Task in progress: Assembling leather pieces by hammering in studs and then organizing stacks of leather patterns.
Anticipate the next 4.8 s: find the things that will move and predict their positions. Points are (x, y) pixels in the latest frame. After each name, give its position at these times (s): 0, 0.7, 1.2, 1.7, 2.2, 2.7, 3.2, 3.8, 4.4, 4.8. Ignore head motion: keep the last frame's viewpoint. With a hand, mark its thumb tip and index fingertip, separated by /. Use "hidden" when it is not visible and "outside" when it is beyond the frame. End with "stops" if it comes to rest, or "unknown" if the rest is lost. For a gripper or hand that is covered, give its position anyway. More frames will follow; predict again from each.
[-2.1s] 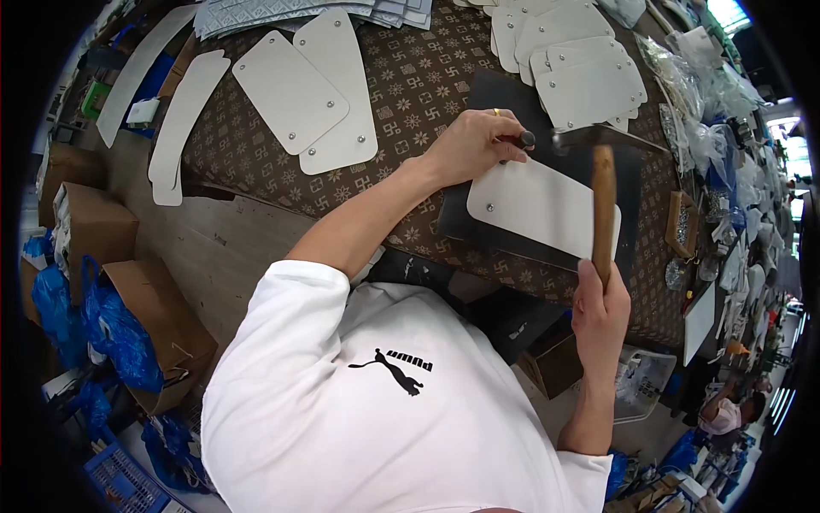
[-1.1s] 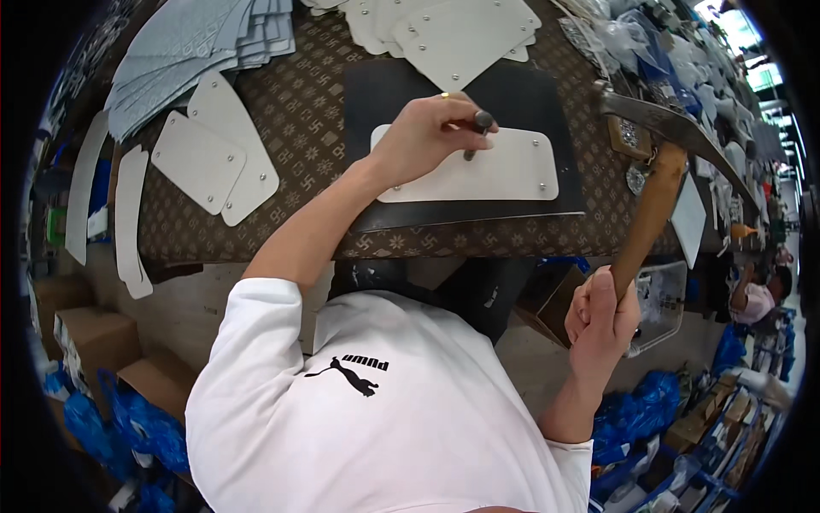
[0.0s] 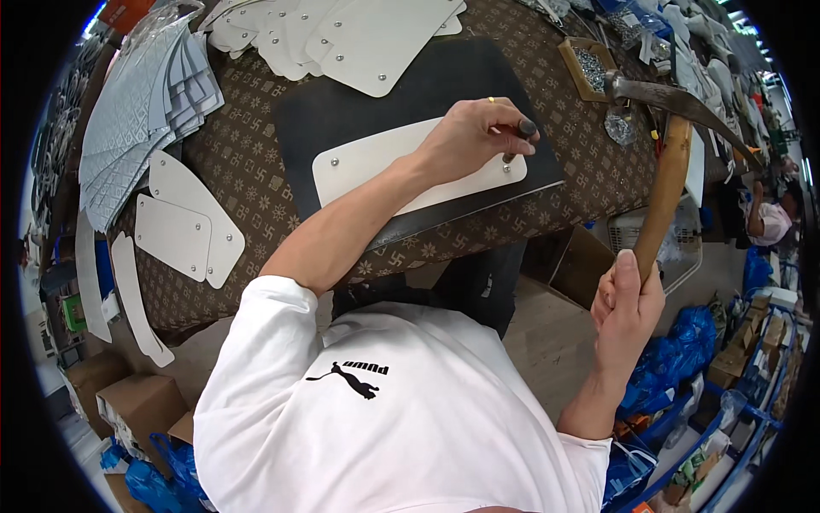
wooden-handled hammer: (666, 180) (616, 177) (594, 112) (595, 120) (608, 115) (603, 126) (618, 171) (514, 161) (548, 147) (783, 372)
metal stud punch: (519, 139) (494, 131) (342, 144) (228, 50) (177, 250) (134, 280) (371, 106) (356, 127) (354, 141) (390, 181)
studded white leather panel: (416, 164) (416, 164) (410, 163) (382, 6) stops
studded white leather panel: (172, 236) (172, 236) (172, 236) (172, 236) (165, 241) (101, 226) (433, 157) (442, 152) stops
left hand: (527, 143)/(527, 135) (506, 137)/(503, 132) (358, 182)/(339, 136) (252, 42)/(228, 33) (199, 243)/(169, 266) (133, 266)/(126, 263) (388, 126)/(383, 111) (362, 135)/(364, 122) (368, 153)/(366, 136) (387, 194)/(393, 178)
right hand: (630, 249)/(617, 272) (589, 237)/(585, 258) (576, 142)/(568, 157) (572, 145)/(562, 159) (585, 131)/(578, 151) (580, 144)/(573, 161) (592, 201)/(585, 217) (517, 226)/(515, 249) (529, 230)/(531, 252) (658, 302)/(628, 310)

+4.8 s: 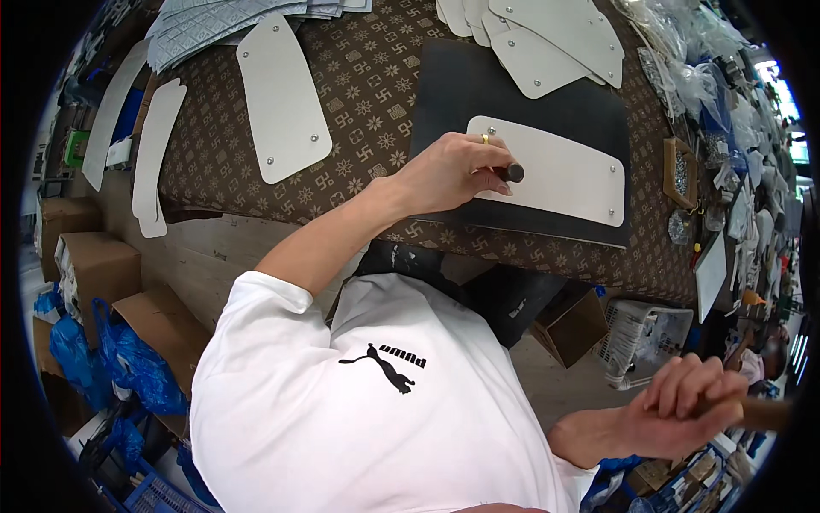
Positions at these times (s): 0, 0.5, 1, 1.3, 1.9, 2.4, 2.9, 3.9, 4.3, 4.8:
wooden-handled hammer: (762, 414) (710, 285) (754, 297) (673, 219) (746, 436) (685, 268) (670, 225) (673, 219) (674, 219) (680, 295)
metal stud punch: (507, 173) (601, 155) (622, 154) (625, 158) (628, 206) (603, 139) (490, 99) (254, 87) (337, 12) (488, 67)
studded white leather panel: (548, 171) (548, 171) (548, 171) (548, 171) (548, 171) (551, 170) (533, 148) (551, 16) stops
studded white leather panel: (282, 97) (282, 97) (282, 97) (282, 97) (282, 97) (282, 97) (282, 97) (281, 94) (378, 44) (515, 167)
left hand: (498, 182)/(512, 172) (600, 167)/(603, 157) (622, 165)/(622, 156) (625, 172)/(625, 163) (622, 218)/(625, 210) (612, 164)/(609, 154) (491, 132)/(489, 99) (280, 98)/(242, 99) (360, 29)/(355, 15) (495, 84)/(497, 73)
right hand: (701, 353)/(676, 355) (667, 312)/(648, 328) (714, 317)/(693, 329) (676, 263)/(664, 284) (724, 397)/(704, 399) (647, 290)/(634, 304) (644, 228)/(634, 237) (648, 219)/(636, 222) (650, 222)/(641, 220) (648, 301)/(633, 310)

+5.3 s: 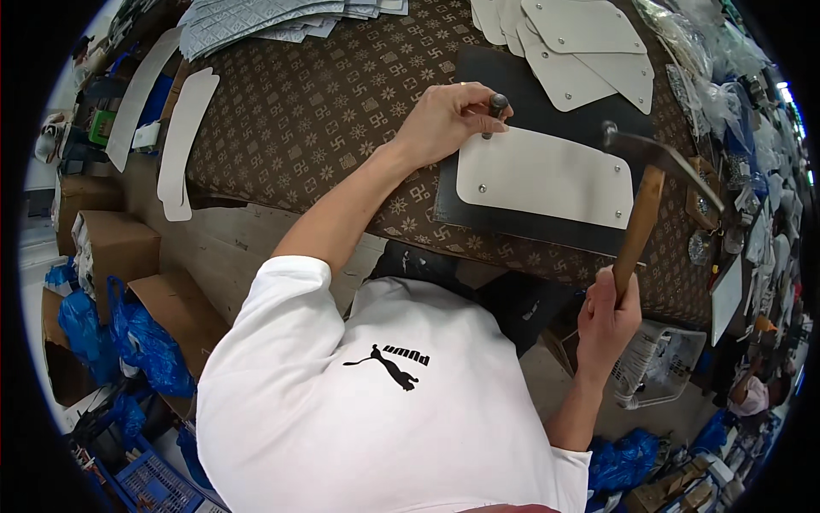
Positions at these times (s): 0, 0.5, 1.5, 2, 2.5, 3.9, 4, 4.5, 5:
wooden-handled hammer: (642, 218) (631, 186) (712, 283) (732, 289) (696, 262) (669, 273) (659, 268) (667, 280) (667, 280)
metal stud punch: (495, 113) (491, 111) (588, 148) (644, 161) (647, 168) (351, 64) stops
studded white leather panel: (546, 177) (546, 177) (546, 177) (546, 177) (546, 177) (546, 177) (546, 177) (548, 175) (586, 50)
left hand: (496, 125)/(501, 115) (503, 123)/(507, 114) (586, 162)/(588, 151) (630, 169)/(629, 161) (631, 176)/(633, 170) (405, 147)/(396, 110) (383, 146)/(378, 121) (484, 181)/(482, 108) (528, 70)/(484, 10)
right hand: (621, 269)/(606, 277) (605, 246)/(600, 272) (661, 320)/(642, 341) (699, 316)/(680, 332) (662, 296)/(652, 315) (658, 279)/(643, 290) (665, 267)/(663, 279) (598, 196)/(628, 189) (637, 69)/(637, 63)

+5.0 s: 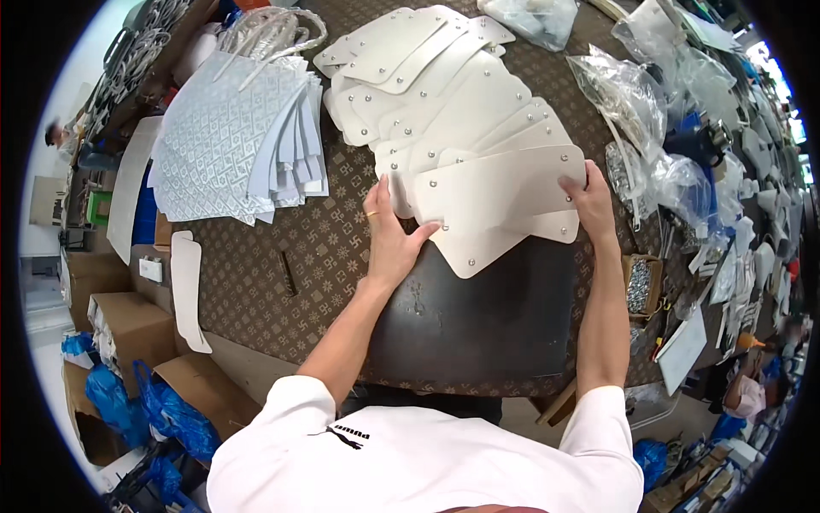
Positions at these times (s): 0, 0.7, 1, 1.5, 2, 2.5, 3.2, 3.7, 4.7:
stack of studded leather panels: (493, 147) (510, 201) (534, 258) (510, 312) (510, 335) (513, 334) (504, 337) (498, 334) (518, 324)
left hand: (440, 229)/(392, 176) (454, 231)/(427, 186) (453, 277)/(435, 210) (428, 325)/(415, 251) (428, 315)/(440, 252) (440, 330)/(463, 280) (441, 325)/(465, 269) (441, 341)/(469, 282) (446, 330)/(471, 279)
right hand: (563, 180)/(566, 167) (569, 190)/(565, 163) (601, 277)/(607, 233) (568, 349)/(569, 301) (556, 392)/(561, 309) (576, 335)/(559, 323) (487, 382)/(506, 326) (475, 357)/(479, 316) (519, 311)/(519, 287)

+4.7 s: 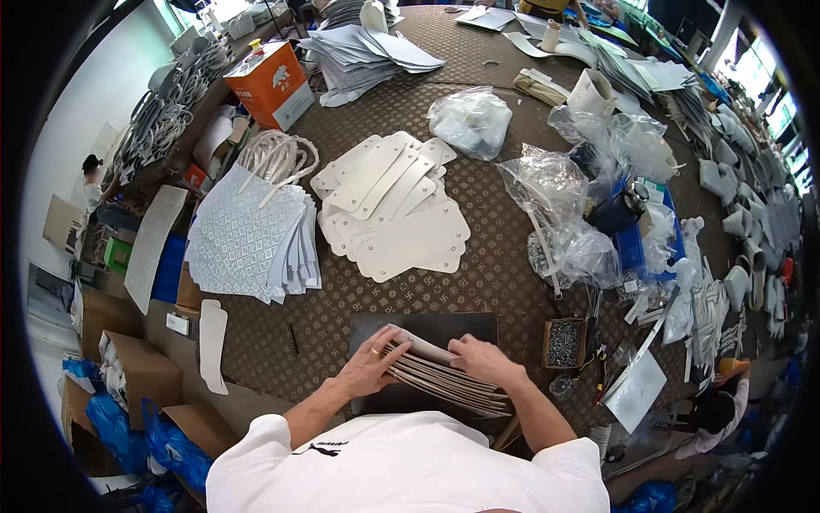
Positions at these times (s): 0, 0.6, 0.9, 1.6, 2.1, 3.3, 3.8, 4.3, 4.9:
stack of studded leather panels: (445, 374) (444, 376) (433, 374) (431, 379) (425, 381) (420, 393) stops
stack of studded leather panels: (410, 241) (410, 241) (410, 241) (410, 241) (410, 241) (408, 261) (428, 299) (434, 286) (432, 285)
left hand: (397, 380)/(408, 344) (395, 382)/(409, 344) (390, 383)/(397, 339) (389, 385)/(400, 344) (387, 390)/(390, 353) (372, 262)/(342, 243) (377, 309)/(360, 275) (391, 303)/(376, 282) (397, 290)/(383, 261)
right hand: (451, 367)/(453, 350) (507, 374)/(502, 367) (498, 370)/(498, 364) (461, 397)/(481, 368) (472, 409)/(471, 376) (438, 230)/(451, 215) (471, 282)/(480, 251) (493, 259)/(493, 260) (483, 249)/(487, 262)

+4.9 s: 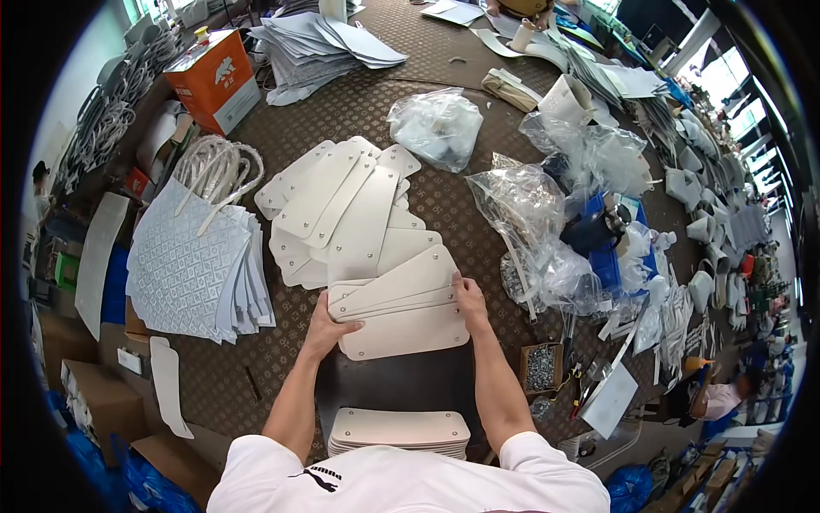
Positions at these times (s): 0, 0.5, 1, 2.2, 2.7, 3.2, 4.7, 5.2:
stack of studded leather panels: (398, 312) (404, 332) (406, 335) (397, 423) (396, 415) stops
stack of studded leather panels: (343, 203) (343, 203) (343, 203) (343, 203) (343, 203) (345, 212) (410, 270) (427, 293)
left hand: (363, 325)/(344, 291) (358, 366)/(347, 327) (365, 357)/(353, 314) (360, 449)/(355, 407) (352, 421)/(351, 396) (314, 201)/(289, 183) (365, 301)/(373, 284) (422, 338)/(413, 314)
right hand: (454, 273)/(457, 283) (486, 296)/(467, 293) (470, 307)/(461, 303) (450, 456)/(448, 406) (425, 348)/(430, 332) (414, 266)/(417, 283) (453, 295)/(454, 273) (429, 314)/(436, 299)

